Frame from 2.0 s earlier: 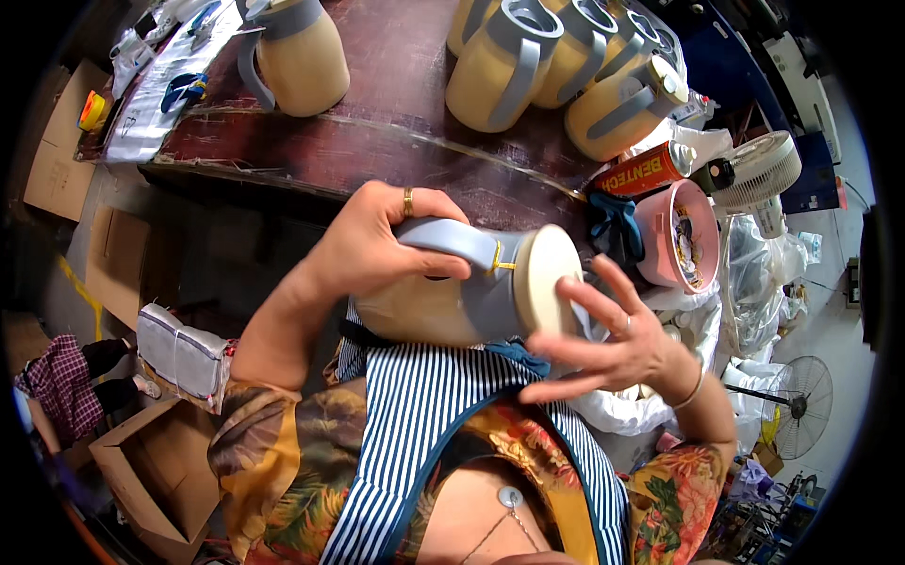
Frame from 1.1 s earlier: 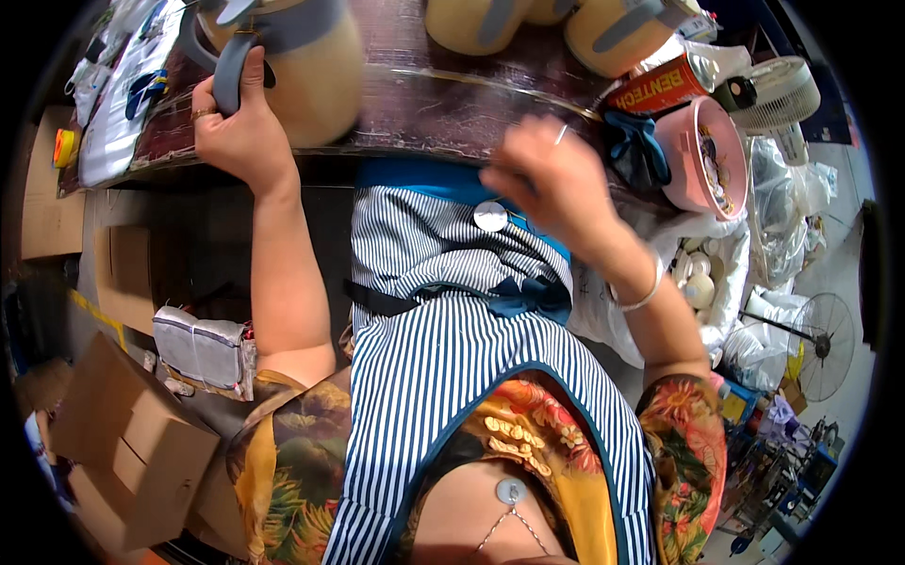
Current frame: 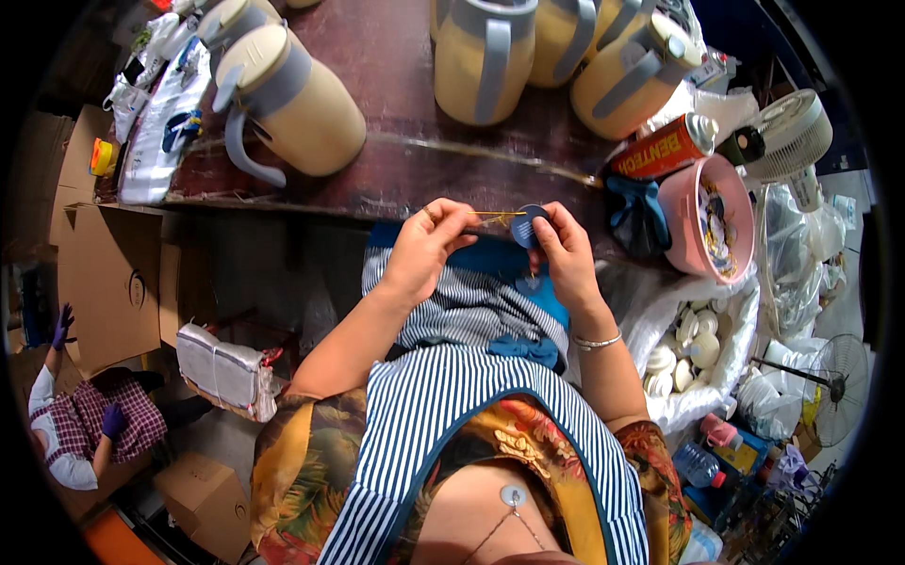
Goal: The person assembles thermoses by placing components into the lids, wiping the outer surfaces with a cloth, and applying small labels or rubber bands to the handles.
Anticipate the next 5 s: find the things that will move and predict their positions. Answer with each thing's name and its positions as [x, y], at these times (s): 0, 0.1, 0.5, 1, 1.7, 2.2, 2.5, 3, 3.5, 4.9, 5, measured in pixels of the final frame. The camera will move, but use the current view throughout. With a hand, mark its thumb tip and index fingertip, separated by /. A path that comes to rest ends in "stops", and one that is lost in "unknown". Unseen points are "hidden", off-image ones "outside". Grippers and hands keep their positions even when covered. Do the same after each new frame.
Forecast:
cream thermos with grey handle: [484, 59] [484, 59] [484, 59] [463, 116] [465, 88] [433, 144] [431, 156] [457, 152] [529, 235] [480, 124] [425, 106]
round tag with yellow band: [529, 226] [523, 197] [511, 15] [506, 40] hidden hidden hidden hidden hidden [438, 158] [389, 133]
cream thermos lid: hidden hidden hidden hidden hidden hidden hidden hidden [629, 295] [490, 58] [424, 34]
left hand: [458, 210]/[466, 213] [422, 165]/[434, 172] [419, 18]/[436, 18] [436, 50]/[428, 9] [422, 38]/[457, 28] [408, 131]/[394, 107] [406, 154]/[383, 123] [424, 151]/[404, 133] [540, 295]/[522, 243] [449, 128]/[415, 123] [397, 105]/[369, 110]
right hand: [530, 220]/[524, 223] [527, 190]/[523, 194] [533, 30]/[534, 16] [486, 37]/[495, 19] [444, 83]/[477, 43] [686, 136]/[703, 131] [749, 252]/[746, 256] [699, 333]/[712, 327] [634, 318]/[633, 220] [548, 140]/[564, 110] [539, 226]/[554, 220]

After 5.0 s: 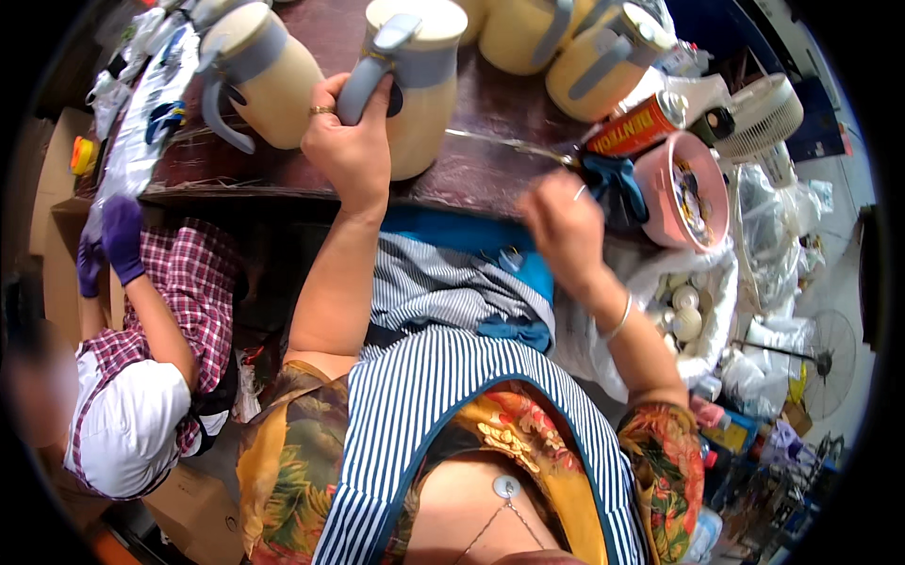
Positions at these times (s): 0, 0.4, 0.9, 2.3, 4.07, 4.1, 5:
cream thermos with grey handle: [410, 92] [454, 150] [341, 58] [356, 23] stops
cream thermos with grey handle: [526, 34] [526, 34] [526, 34] [526, 34] [475, 134] [480, 136] [449, 174]
round tag with yellow band: [390, 99] [439, 151] hidden hidden hidden hidden hidden
round tag with yellow band: [511, 260] [511, 260] hidden [502, 170] hidden hidden [484, 181]
cream thermos lid: [416, 20] [492, 88] [325, 1] outside stops
left hand: [391, 82]/[364, 86] [436, 126]/[405, 124] [310, 56]/[261, 63] [398, 150]/[405, 159] [435, 120]/[421, 104] [435, 123]/[420, 111] [499, 230]/[485, 207]
right hand: [526, 198]/[540, 191] [475, 129]/[468, 69] [497, 243]/[511, 238] [518, 163]/[522, 153] [633, 293]/[633, 288] [632, 293]/[633, 289] [532, 224]/[573, 122]

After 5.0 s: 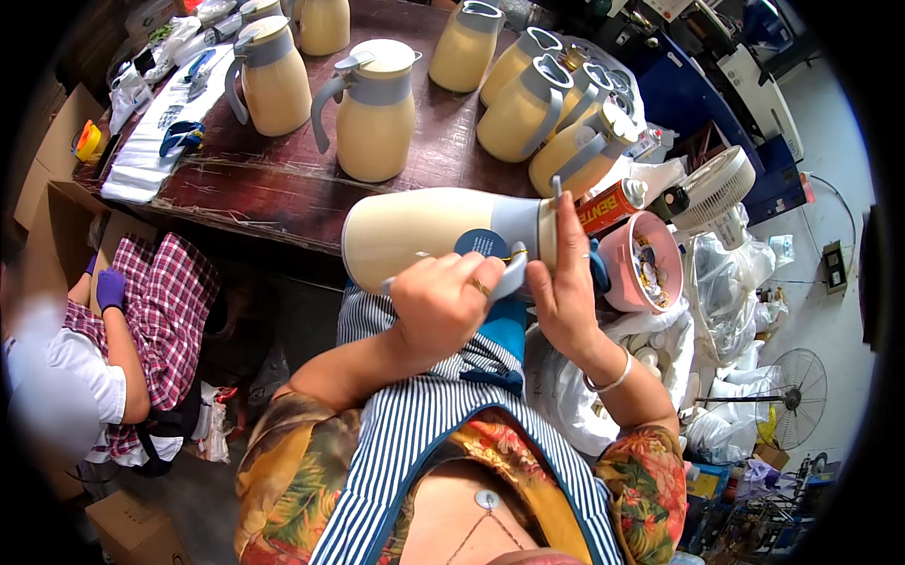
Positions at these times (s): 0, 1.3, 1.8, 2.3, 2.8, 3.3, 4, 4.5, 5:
cream thermos with grey handle: [452, 240] [376, 180] [219, 132] stops
cream thermos with grey handle: [580, 150] [580, 150] [507, 186] [473, 180] [307, 109] [304, 98] stops
cream thermos with grey handle: [523, 110] [523, 110] [523, 110] [523, 110] [526, 114] [516, 213] [529, 214] stops
round tag with yellow band: hidden hidden hidden hidden hidden hidden [666, 262] [596, 301] [558, 251]
cream thermos lid: [553, 233] [405, 120] [337, 53] stops
left hand: [496, 285]/[490, 265] [351, 184]/[322, 191] [479, 228]/[456, 198] [452, 213]/[448, 210] [275, 126]/[268, 131] [474, 245]/[463, 239] [500, 264]/[482, 247] [579, 314]/[580, 290] [471, 213]/[479, 205]
right hand: [522, 281]/[560, 205] [564, 183]/[573, 166] [476, 255]/[490, 229] [543, 277]/[542, 272] [518, 134]/[531, 131] [650, 289]/[653, 286] [674, 269]/[674, 266] [622, 300]/[624, 289] [553, 258]/[555, 255]

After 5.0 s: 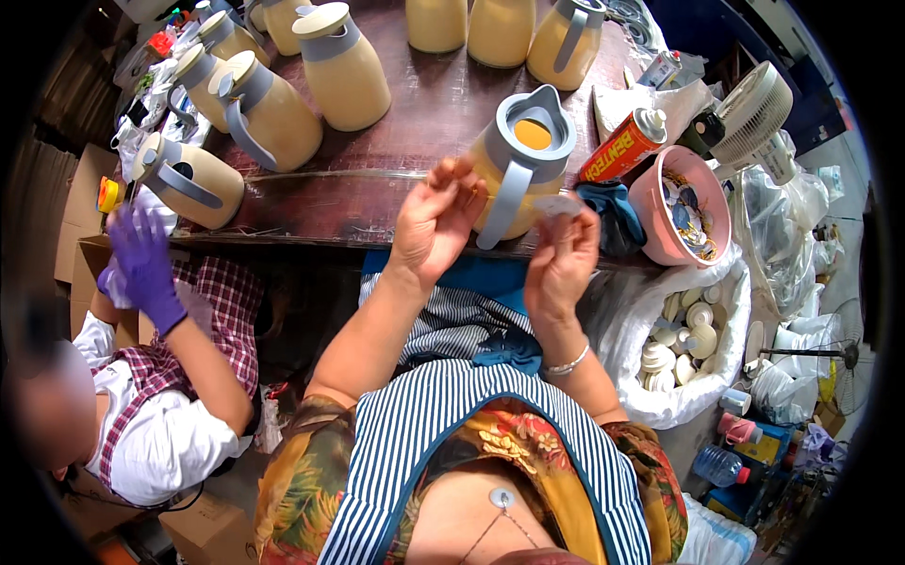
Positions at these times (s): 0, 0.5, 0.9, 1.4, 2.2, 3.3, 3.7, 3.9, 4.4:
cream thermos with grey handle: [518, 167] [526, 164] [493, 175] [491, 197] [449, 196] [450, 302] [340, 172] [263, 161] [255, 134]
cream thermos with grey handle: [436, 23] [436, 23] [436, 23] [436, 23] [436, 23] [436, 23] [436, 23] [429, 24] [487, 116]
round tag with yellow band: [557, 206] [497, 196] [449, 189] [458, 224] hidden [435, 266] [315, 192] [288, 175] [229, 141]
cream thermos lid: hidden hidden hidden [706, 313] [568, 158] [480, 273] [307, 122] [222, 128] [214, 96]
left hand: [446, 183]/[453, 172] [476, 118]/[493, 116] [454, 173]/[446, 161] [447, 207]/[429, 180] [506, 256]/[514, 225] [460, 237]/[444, 202] [301, 184]/[281, 184] [228, 181]/[214, 188] [387, 141]/[362, 109]
right hand: [555, 214]/[558, 210] [502, 182]/[523, 141] [586, 239]/[615, 213] [687, 313]/[716, 306] [538, 192]/[566, 119] [479, 349]/[427, 250] [416, 62]/[418, 37] [413, 8]/outside [527, 81]/[499, 63]

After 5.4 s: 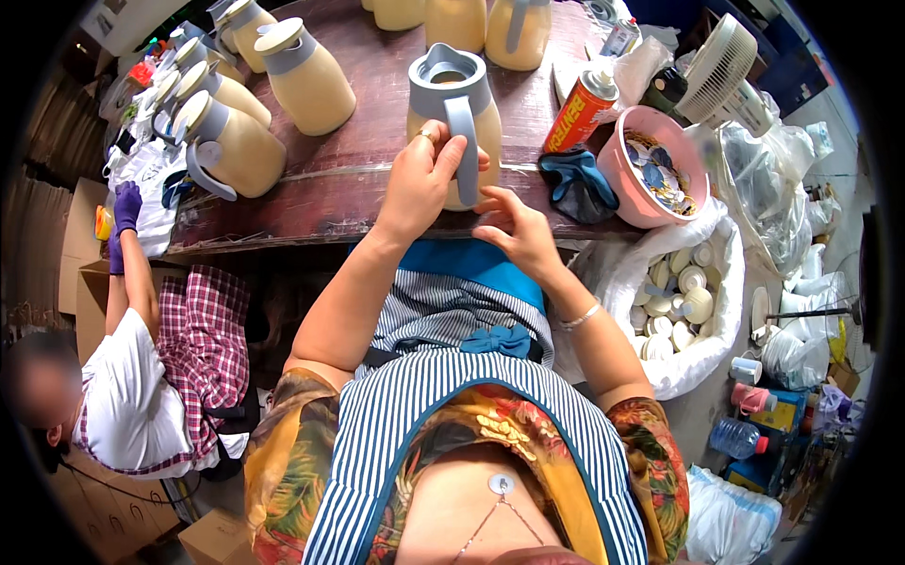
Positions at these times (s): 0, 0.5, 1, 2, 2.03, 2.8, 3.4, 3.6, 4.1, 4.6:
cream thermos with grey handle: [454, 124] [442, 135] [432, 136] [416, 140] [416, 140] [420, 133] [413, 140] [431, 137] [435, 148] [380, 143]
blue and grey cloth: [578, 185] [578, 185] [578, 185] [571, 171] [574, 173] [485, 154] [484, 159] [494, 156] [501, 172] [544, 193]
left hand: [455, 135]/[464, 141] [377, 103]/[399, 109] [380, 126]/[409, 131] [428, 134]/[444, 133] [424, 132]/[441, 132] [388, 117]/[411, 113] [405, 135]/[427, 128] [404, 138]/[427, 132] [378, 129]/[402, 127] [357, 126]/[384, 123]
right hand: [478, 225]/[485, 200] [481, 178]/[459, 166] [501, 163]/[479, 174] [548, 176]/[553, 172] [550, 179]/[555, 174] [495, 170]/[485, 160] [495, 164]/[488, 165] [507, 162]/[488, 164] [511, 183]/[498, 178] [596, 197]/[600, 180]

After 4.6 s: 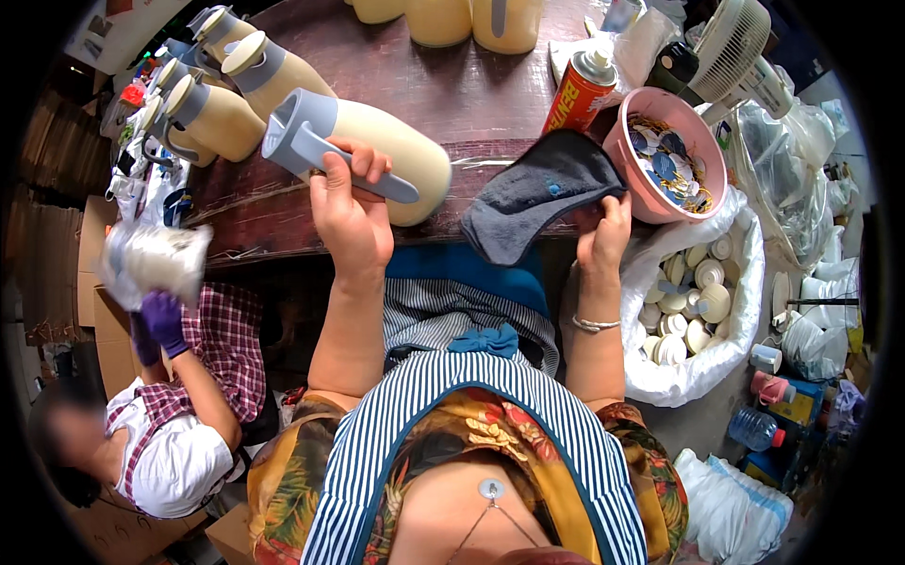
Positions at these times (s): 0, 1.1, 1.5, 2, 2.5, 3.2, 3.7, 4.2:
cream thermos with grey handle: [361, 155] [386, 153] [408, 139] [393, 156] [420, 147] [418, 144] [391, 140] [394, 153]
blue and grey cloth: [544, 195] [480, 157] [462, 166] [457, 177] [469, 182] [560, 171] stops
round tag with yellow band: hidden hidden hidden hidden hidden hidden [682, 171] [460, 231]
left hand: [319, 153]/[349, 144] [319, 141]/[349, 132] [350, 146]/[379, 136] [352, 157]/[381, 141] [362, 156]/[396, 145] [406, 211]/[419, 211] [402, 211]/[414, 189] [430, 289]/[410, 242]
right hand: [604, 194]/[608, 174] [488, 181]/[485, 167] [466, 182]/[454, 166] [478, 173]/[467, 173] [484, 185]/[482, 177] [559, 194]/[556, 164] [690, 167]/[692, 151] [469, 221]/[462, 222]

